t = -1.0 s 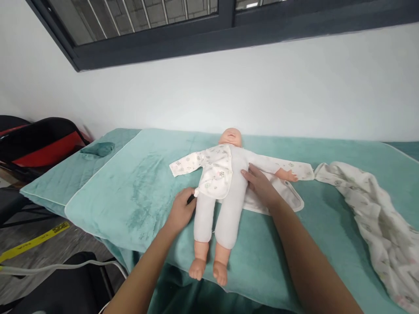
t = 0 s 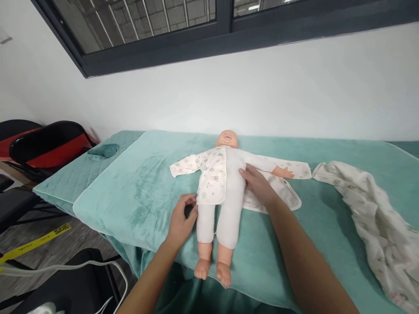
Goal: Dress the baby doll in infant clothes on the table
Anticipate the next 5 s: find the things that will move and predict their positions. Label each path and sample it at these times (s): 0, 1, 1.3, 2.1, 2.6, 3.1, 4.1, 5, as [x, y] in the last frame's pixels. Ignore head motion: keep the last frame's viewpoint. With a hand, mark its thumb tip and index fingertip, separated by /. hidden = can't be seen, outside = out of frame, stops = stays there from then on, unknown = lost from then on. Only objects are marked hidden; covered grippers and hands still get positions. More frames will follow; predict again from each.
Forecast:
baby doll: [221, 196] [221, 196] [222, 196] [220, 197] [219, 196] [221, 198] [207, 178] [219, 192]
white patterned baby shirt: [217, 176] [218, 175] [217, 175] [217, 175] [255, 185] [253, 186] [257, 178] [226, 173]
left hand: [196, 209]/[196, 205] [166, 172]/[168, 167] [177, 176]/[183, 163] [175, 170]/[176, 165] [249, 160]/[258, 144] [261, 160]/[273, 153] [244, 155]/[245, 154] [223, 148]/[228, 146]
right hand: [240, 171]/[236, 167] [239, 171]/[237, 168] [238, 172]/[237, 169] [285, 165]/[284, 169] [294, 151]/[278, 158] [269, 164]/[265, 162] [303, 154]/[296, 151] [255, 193]/[243, 182]

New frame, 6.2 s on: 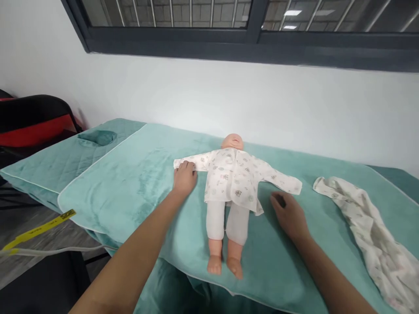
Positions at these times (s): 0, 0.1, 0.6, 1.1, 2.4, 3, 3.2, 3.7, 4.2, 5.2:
baby doll: [229, 196] [229, 196] [229, 196] [229, 196] [234, 175] [234, 178] [234, 177] [236, 180] [250, 223] [250, 223]
white patterned baby shirt: [232, 177] [233, 177] [234, 177] [234, 177] [236, 159] [238, 162] stops
white patterned baby pants: [370, 231] [370, 231] [370, 231] [370, 231] [370, 231] [370, 231] [377, 245] [292, 216] [257, 182] [281, 236]
left hand: [194, 172]/[196, 168] [194, 171]/[195, 168] [187, 168]/[187, 163] [185, 171]/[188, 162] [225, 163]/[221, 156] [220, 167]/[220, 160] [219, 170]/[218, 163] [223, 191]/[220, 178] [247, 202]/[250, 181] [323, 154]/[303, 152]
right hand: [271, 198]/[271, 196] [272, 192]/[272, 190] [277, 180]/[276, 180] [265, 184]/[264, 187] [252, 166]/[248, 158] [320, 244]/[321, 226] [366, 280]/[378, 264] [296, 213]/[289, 195] [280, 168]/[275, 146] unknown

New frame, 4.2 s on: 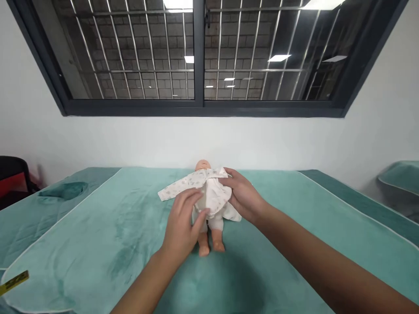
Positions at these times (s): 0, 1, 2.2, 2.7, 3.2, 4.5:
baby doll: [211, 222] [211, 222] [211, 222] [211, 222] [211, 222] [213, 198]
white patterned baby pants: [213, 194] [219, 217] [207, 225] [195, 232] [194, 232] [210, 236]
left hand: [206, 208]/[206, 194] [210, 170]/[211, 170] [199, 204]/[204, 192] [205, 200]/[208, 192] [200, 199]/[203, 193] [218, 221]/[221, 213]
right hand: [218, 181]/[217, 169] [215, 148]/[224, 159] [211, 181]/[202, 180] [206, 206]/[200, 196] [206, 221]/[201, 219] [228, 215]/[223, 214]

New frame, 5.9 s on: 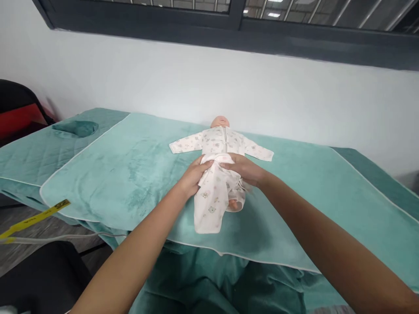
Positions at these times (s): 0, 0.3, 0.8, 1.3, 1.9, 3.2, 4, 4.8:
white patterned baby pants: [216, 190] [217, 189] [216, 190] [222, 190] [224, 191] [216, 205] [219, 196] [217, 192]
left hand: [217, 163]/[215, 160] [218, 169]/[218, 166] [214, 168]/[216, 167] [211, 170]/[210, 165] [213, 172]/[216, 170] [213, 211]/[209, 198] [199, 188]/[200, 182] [197, 184]/[200, 176]
right hand: [222, 166]/[217, 164] [219, 174]/[214, 169] [216, 178]/[210, 173] [213, 178]/[211, 178] [215, 182]/[211, 177] [215, 191]/[219, 191] [215, 197]/[210, 190] [213, 181]/[220, 184]

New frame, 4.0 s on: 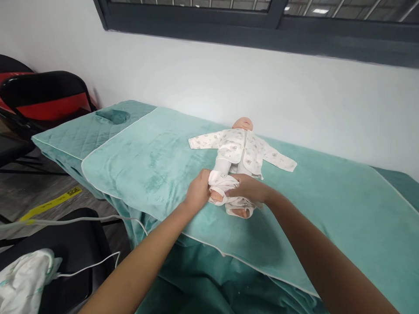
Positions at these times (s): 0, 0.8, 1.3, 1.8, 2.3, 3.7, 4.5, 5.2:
white patterned baby shirt: [241, 150] [241, 150] [241, 150] [242, 147] [252, 150] [262, 147] stops
white patterned baby pants: [230, 195] [229, 191] [228, 189] [232, 190] [232, 190] [234, 194] [231, 186] [238, 181]
left hand: [211, 185]/[213, 179] [210, 181]/[214, 174] [204, 178]/[210, 171] [231, 165]/[233, 159] unknown
right hand: [227, 195]/[221, 188] [226, 180]/[232, 184] [239, 178]/[239, 175] [241, 169]/[249, 162] [281, 163]/[282, 169] [251, 186]/[253, 192] [247, 173]/[249, 177] [256, 154]/[256, 160]

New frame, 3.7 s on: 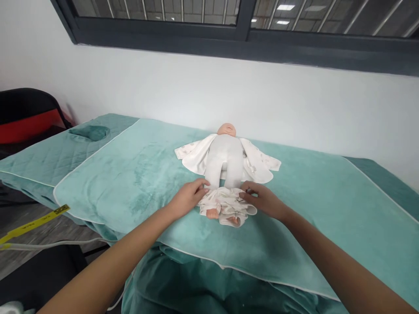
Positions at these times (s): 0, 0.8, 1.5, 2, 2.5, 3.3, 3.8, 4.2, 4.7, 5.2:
white patterned baby pants: [225, 204] [222, 196] [228, 188] [229, 191] [229, 183] [227, 181] stops
left hand: [209, 191]/[211, 193] [209, 177]/[204, 181] [217, 165]/[213, 171] [211, 176]/[207, 175] [213, 162]/[205, 165] [212, 152]/[213, 149] [218, 155]/[220, 154] [214, 149]/[211, 153] [214, 149]/[211, 153] [212, 157]/[213, 155]
right hand: [241, 193]/[244, 198] [236, 179]/[239, 182] [243, 158]/[244, 164] [245, 175]/[243, 171] [244, 159]/[247, 161] [243, 156]/[245, 165] [243, 156]/[246, 165] [236, 143]/[244, 151] [238, 146]/[243, 153] [244, 161]/[243, 163]

